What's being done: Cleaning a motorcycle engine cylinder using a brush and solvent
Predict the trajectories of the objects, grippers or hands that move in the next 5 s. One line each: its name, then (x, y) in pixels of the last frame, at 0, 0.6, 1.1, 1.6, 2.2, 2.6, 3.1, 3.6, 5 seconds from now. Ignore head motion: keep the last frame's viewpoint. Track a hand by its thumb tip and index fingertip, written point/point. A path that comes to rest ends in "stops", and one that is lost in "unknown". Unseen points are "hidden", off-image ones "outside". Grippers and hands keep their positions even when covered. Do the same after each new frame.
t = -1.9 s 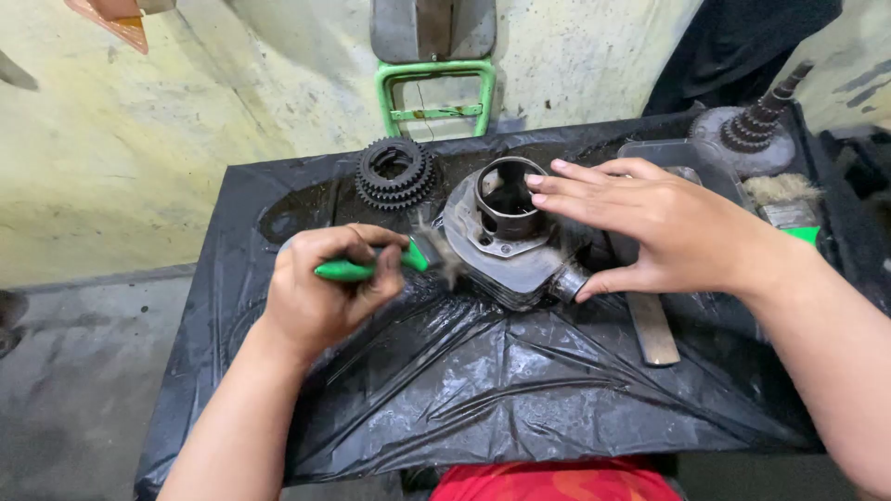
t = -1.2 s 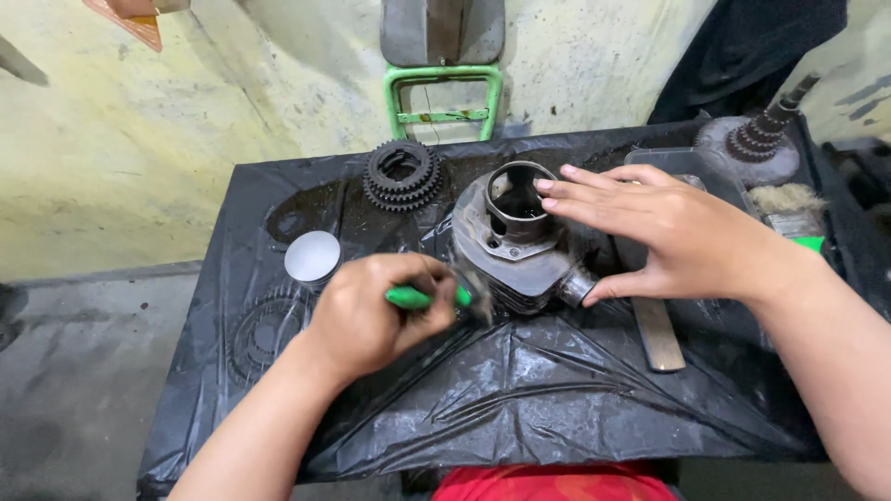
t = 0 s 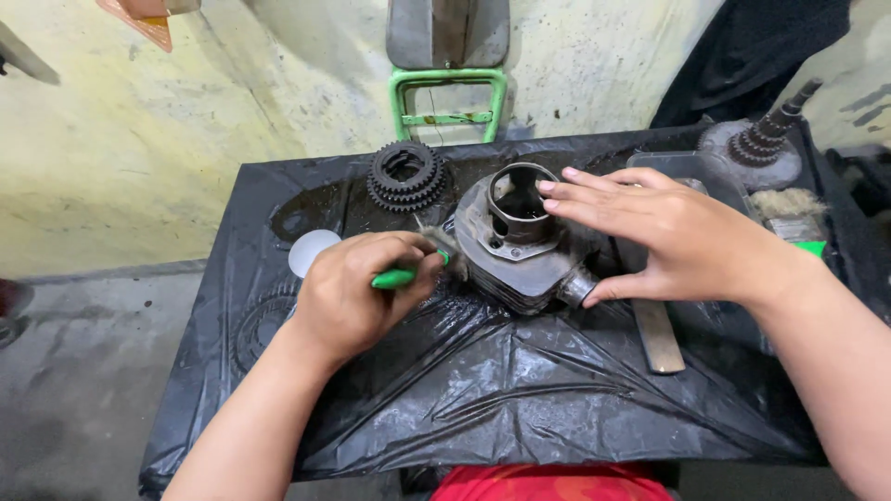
green-handled paintbrush: (418, 266) (420, 270) (417, 245) (438, 223) (409, 255) (415, 259) (427, 291) (462, 294) (482, 286)
left hand: (437, 269)/(420, 266) (434, 291)/(406, 283) (425, 269)/(401, 258) (446, 252)/(429, 234) (413, 266)/(388, 267) (420, 274)/(395, 262) (432, 312)/(404, 311) (450, 320)/(422, 304) (466, 306)/(432, 295)

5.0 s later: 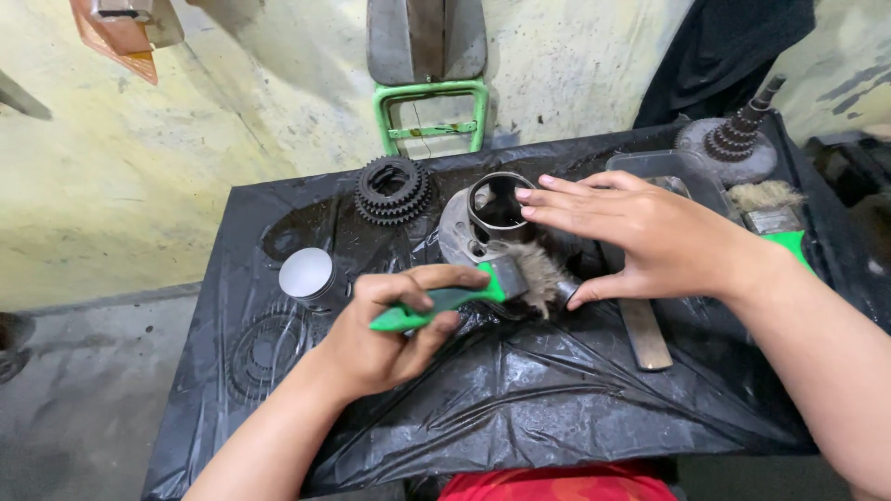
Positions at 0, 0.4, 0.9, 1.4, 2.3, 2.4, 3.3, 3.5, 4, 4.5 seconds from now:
green-handled paintbrush: (462, 295) (415, 299) (386, 289) (424, 311) (405, 294) (432, 318) (396, 291) (402, 295) (392, 289) (394, 286)
left hand: (448, 316)/(414, 307) (401, 308)/(365, 297) (383, 293)/(350, 286) (432, 317)/(399, 326) (424, 307)/(404, 268) (444, 337)/(419, 298) (403, 302)/(361, 306) (403, 305)/(362, 297) (397, 299)/(350, 303) (403, 291)/(360, 305)

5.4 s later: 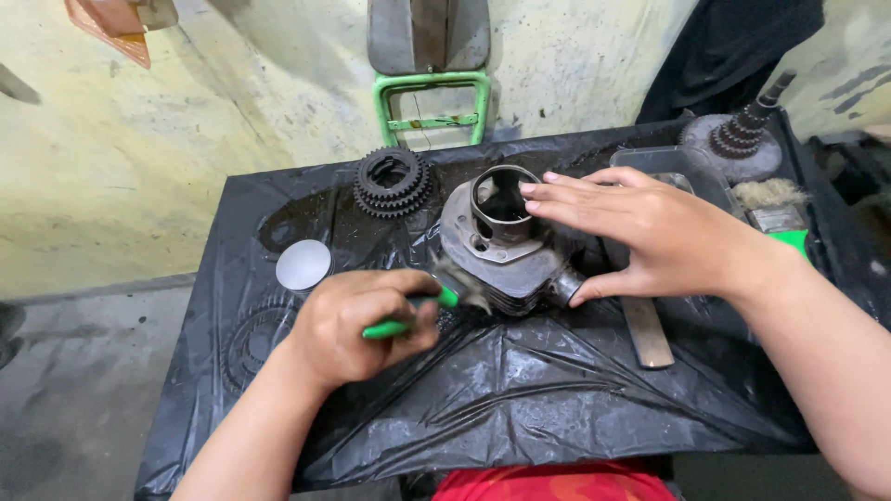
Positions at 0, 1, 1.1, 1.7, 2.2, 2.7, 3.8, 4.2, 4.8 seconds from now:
green-handled paintbrush: (423, 306) (460, 350) (490, 388) (470, 361) (454, 342) (428, 328) (416, 303) (368, 230) (364, 214)
left hand: (436, 313)/(401, 323) (480, 391)/(453, 385) (508, 453)/(501, 393) (502, 402)/(492, 443) (484, 383)/(452, 398) (461, 361)/(416, 349) (425, 341)/(373, 313) (360, 224)/(308, 178) (358, 209)/(306, 189)

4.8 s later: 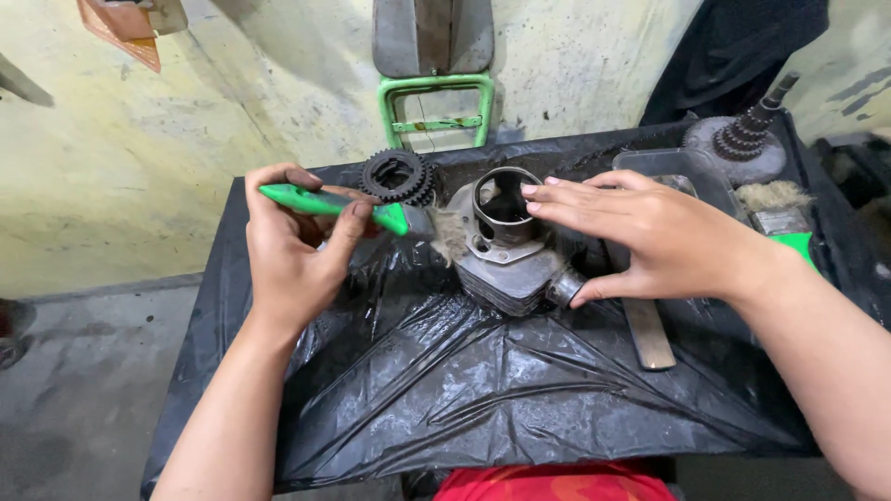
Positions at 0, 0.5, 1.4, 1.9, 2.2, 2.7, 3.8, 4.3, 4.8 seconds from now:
green-handled paintbrush: (368, 213) (368, 233) (376, 241) (369, 225) (372, 237) (383, 240) (380, 236) (390, 256) (406, 269)
left hand: (362, 208)/(311, 188) (374, 242)/(329, 224) (383, 238)/(340, 229) (376, 227)/(332, 216) (378, 236)/(333, 226) (394, 250)/(359, 244) (382, 231)/(338, 230) (398, 257)/(349, 256) (412, 274)/(362, 270)

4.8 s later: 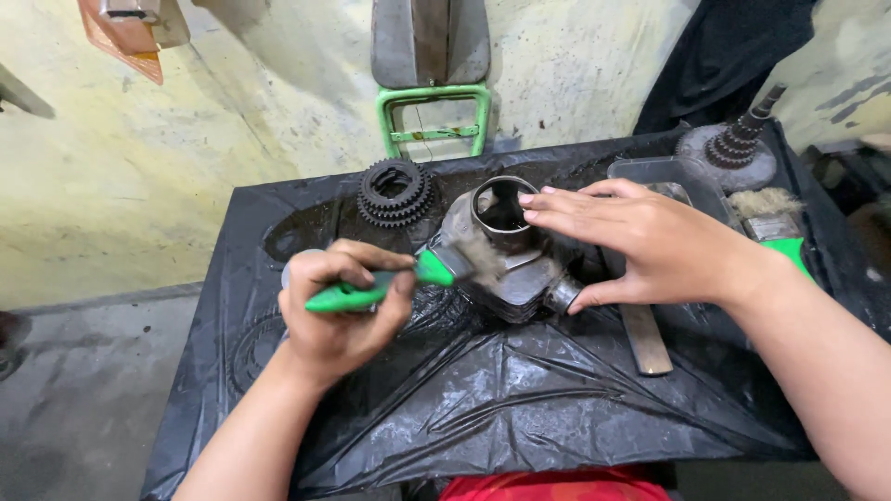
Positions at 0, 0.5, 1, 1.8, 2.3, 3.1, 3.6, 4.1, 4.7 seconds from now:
green-handled paintbrush: (406, 278) (412, 287) (429, 299) (400, 270) (413, 278) (397, 268) (423, 289) (410, 288) (387, 258)
left hand: (412, 283)/(364, 279) (427, 298)/(381, 291) (436, 315)/(396, 310) (412, 280)/(361, 270) (416, 282)/(370, 268) (395, 265)/(344, 258) (426, 297)/(378, 283) (421, 296)/(374, 284) (389, 254)/(336, 242)

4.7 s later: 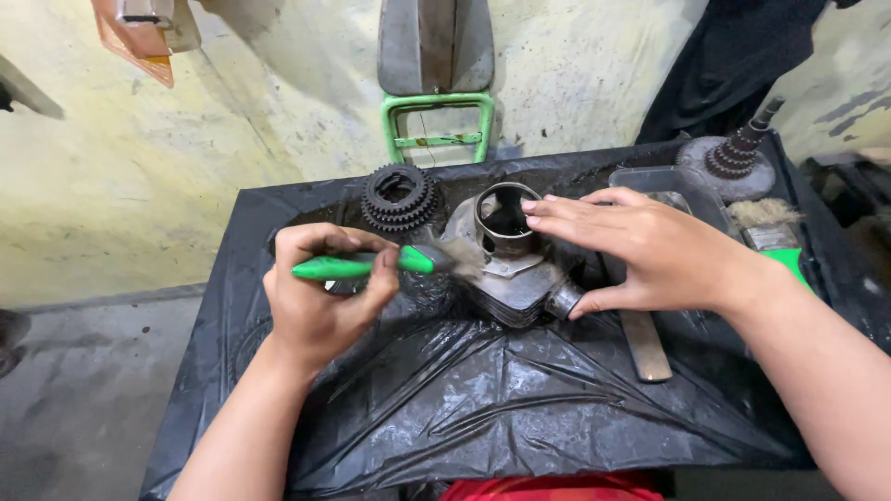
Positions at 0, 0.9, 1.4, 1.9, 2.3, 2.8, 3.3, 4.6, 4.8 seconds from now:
green-handled paintbrush: (391, 260) (409, 283) (406, 277) (404, 278) (415, 286) (400, 278) (394, 274) (385, 260) (405, 282)
left hand: (394, 256)/(342, 243) (413, 281)/(370, 270) (411, 276)/(365, 265) (414, 284)/(366, 276) (427, 296)/(380, 281) (409, 285)/(363, 274) (403, 279)/(355, 278) (384, 255)/(342, 251) (410, 287)/(360, 279)

